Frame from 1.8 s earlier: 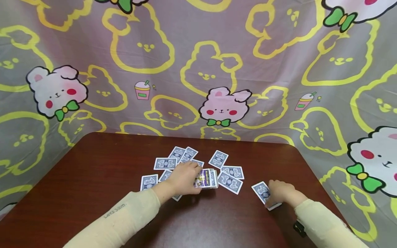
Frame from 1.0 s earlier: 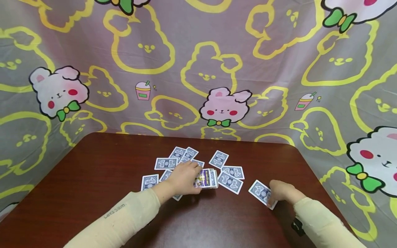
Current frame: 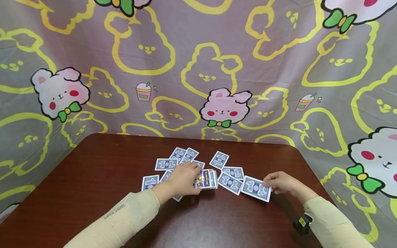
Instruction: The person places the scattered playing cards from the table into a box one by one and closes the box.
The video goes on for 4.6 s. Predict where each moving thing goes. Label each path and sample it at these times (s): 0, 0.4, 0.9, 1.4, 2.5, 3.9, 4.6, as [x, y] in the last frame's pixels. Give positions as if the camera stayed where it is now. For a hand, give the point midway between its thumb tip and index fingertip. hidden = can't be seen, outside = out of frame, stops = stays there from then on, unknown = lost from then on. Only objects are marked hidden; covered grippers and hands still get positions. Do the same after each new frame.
blue-backed playing card: [256, 189] [250, 185] [238, 178] [230, 176] [225, 182] [219, 182] [217, 182]
right hand: [262, 186] [255, 181] [244, 173] [236, 171] [230, 178] [222, 177] [219, 180]

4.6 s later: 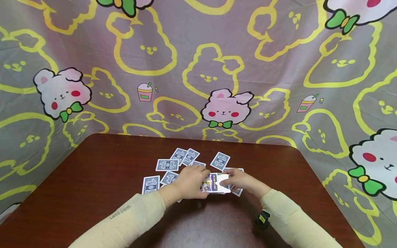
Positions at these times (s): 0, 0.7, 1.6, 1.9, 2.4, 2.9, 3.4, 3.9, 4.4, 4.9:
blue-backed playing card: [234, 187] [234, 187] [234, 187] [232, 185] [231, 182] [233, 175] [233, 171] [228, 174] [227, 180] [226, 182]
right hand: [220, 181] [216, 182] [235, 187] [236, 189] [235, 185] [235, 174] [234, 170] [230, 174] [228, 179] [226, 181]

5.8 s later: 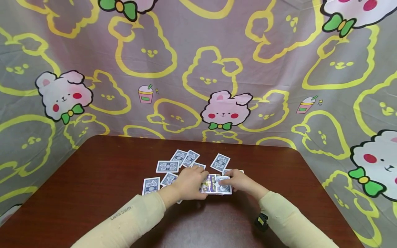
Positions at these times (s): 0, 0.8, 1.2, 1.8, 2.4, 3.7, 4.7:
blue-backed playing card: [234, 174] [234, 174] [234, 174] [234, 174] [233, 176] [243, 182] [239, 176]
right hand: [221, 184] [221, 184] [218, 184] [223, 178] [235, 176] [243, 181] [242, 172]

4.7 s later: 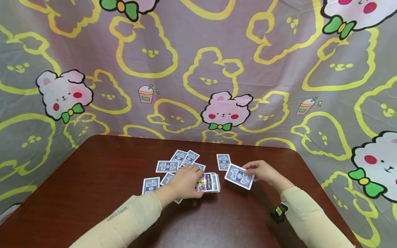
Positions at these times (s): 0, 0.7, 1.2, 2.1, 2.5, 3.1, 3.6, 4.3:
blue-backed playing card: [239, 176] [230, 178] [229, 184] [225, 187] [224, 187] [221, 184] [218, 185] [216, 185]
right hand: [242, 173] [233, 173] [231, 178] [225, 180] [223, 179] [225, 183] [221, 184] [218, 185]

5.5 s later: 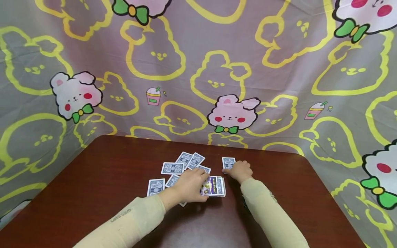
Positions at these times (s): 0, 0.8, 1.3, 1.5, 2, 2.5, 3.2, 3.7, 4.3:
blue-backed playing card: [229, 165] [231, 168] [234, 165] [235, 165] [232, 173] [231, 179] [229, 185] [225, 186] [220, 187]
right hand: [232, 170] [235, 178] [240, 172] [241, 170] [240, 177] [239, 182] [235, 188] [229, 186] [223, 187]

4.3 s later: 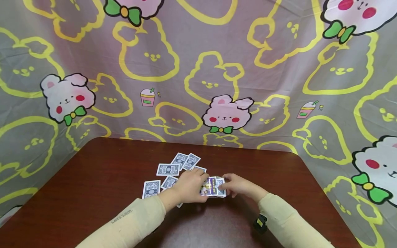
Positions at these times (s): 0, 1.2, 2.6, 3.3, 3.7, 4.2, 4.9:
purple playing card box: [208, 186] [207, 186] [213, 185] [217, 186] [216, 185] [218, 182] [226, 183]
left hand: [207, 188] [204, 188] [208, 183] [209, 183] [210, 184] [202, 178] [156, 192]
right hand: [218, 187] [219, 184] [221, 176] [216, 181] [215, 186] [220, 184] [227, 185]

